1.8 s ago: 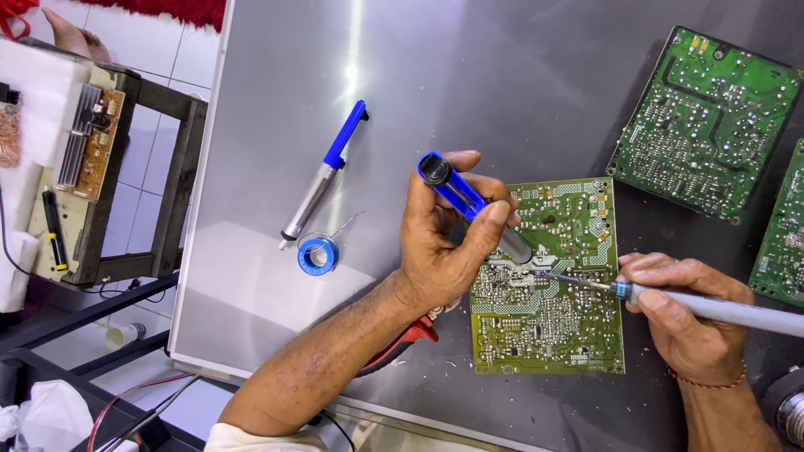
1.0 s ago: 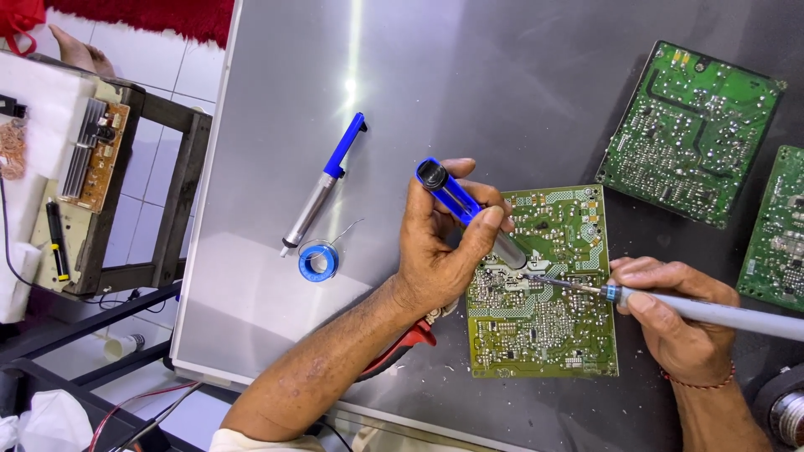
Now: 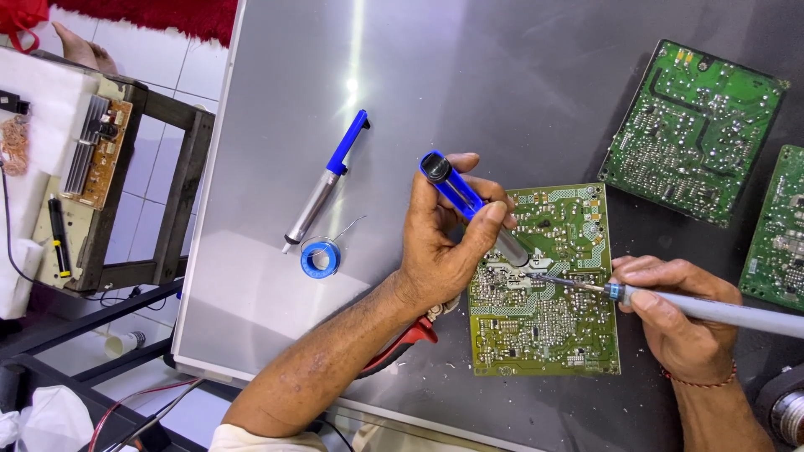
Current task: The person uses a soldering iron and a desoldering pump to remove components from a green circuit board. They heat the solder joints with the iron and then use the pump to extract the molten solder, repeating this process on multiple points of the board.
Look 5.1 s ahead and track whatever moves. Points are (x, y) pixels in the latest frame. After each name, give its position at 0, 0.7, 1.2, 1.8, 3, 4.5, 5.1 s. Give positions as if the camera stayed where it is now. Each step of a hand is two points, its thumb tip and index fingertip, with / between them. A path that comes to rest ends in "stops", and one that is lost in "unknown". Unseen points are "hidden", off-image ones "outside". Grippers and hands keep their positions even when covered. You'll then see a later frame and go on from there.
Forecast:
left hand: (496, 208)/(476, 168) (503, 214)/(483, 170) (503, 208)/(491, 171) (501, 204)/(492, 170) (497, 198)/(491, 168) (493, 187)/(492, 165) (493, 188)/(492, 166)

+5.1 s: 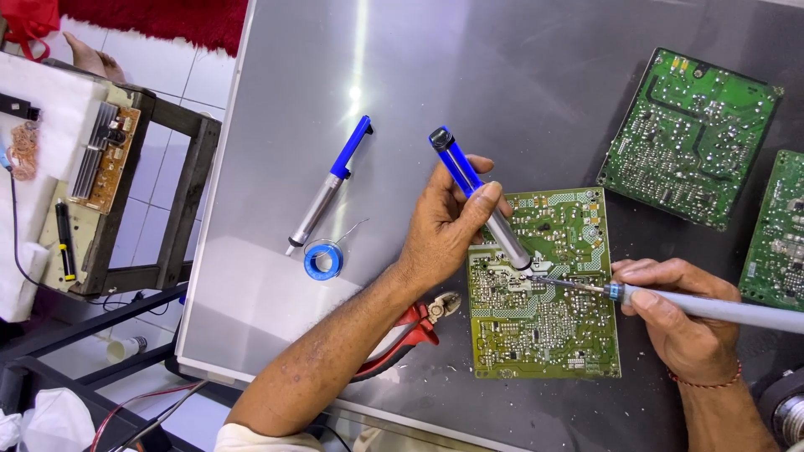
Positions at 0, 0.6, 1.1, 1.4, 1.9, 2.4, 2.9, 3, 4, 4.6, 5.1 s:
blue and silver desoldering pump: (481, 200) (483, 203) (484, 204) (484, 206) (486, 205) (480, 196) (494, 217) (508, 226) (523, 239) (523, 238) (517, 235)
left hand: (493, 189)/(492, 168) (493, 190)/(492, 170) (493, 189)/(492, 172) (493, 190)/(492, 172) (495, 185)/(491, 169) (499, 178)/(495, 161) (517, 189)/(527, 173) (525, 199)/(531, 185) (542, 228)/(543, 207) (539, 227)/(540, 207) (536, 220)/(533, 203)

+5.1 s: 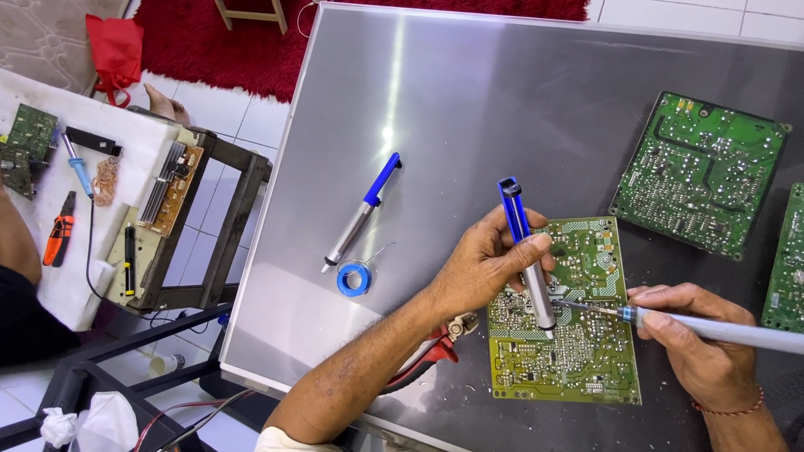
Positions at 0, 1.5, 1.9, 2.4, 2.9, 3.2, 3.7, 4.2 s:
blue and silver desoldering pump: (528, 256) (526, 256) (524, 255) (523, 254) (550, 269) (561, 253) (542, 254) (529, 239)
grey-handled soldering iron: (682, 324) (681, 324) (681, 323) (682, 324) (688, 325) (701, 326) (705, 329) (692, 327)
left hand: (543, 242)/(542, 227) (541, 242)/(540, 229) (537, 238)/(536, 228) (538, 238)/(537, 229) (571, 274)/(571, 251) (583, 256)/(579, 239) (562, 255)/(559, 235) (547, 241)/(542, 221)

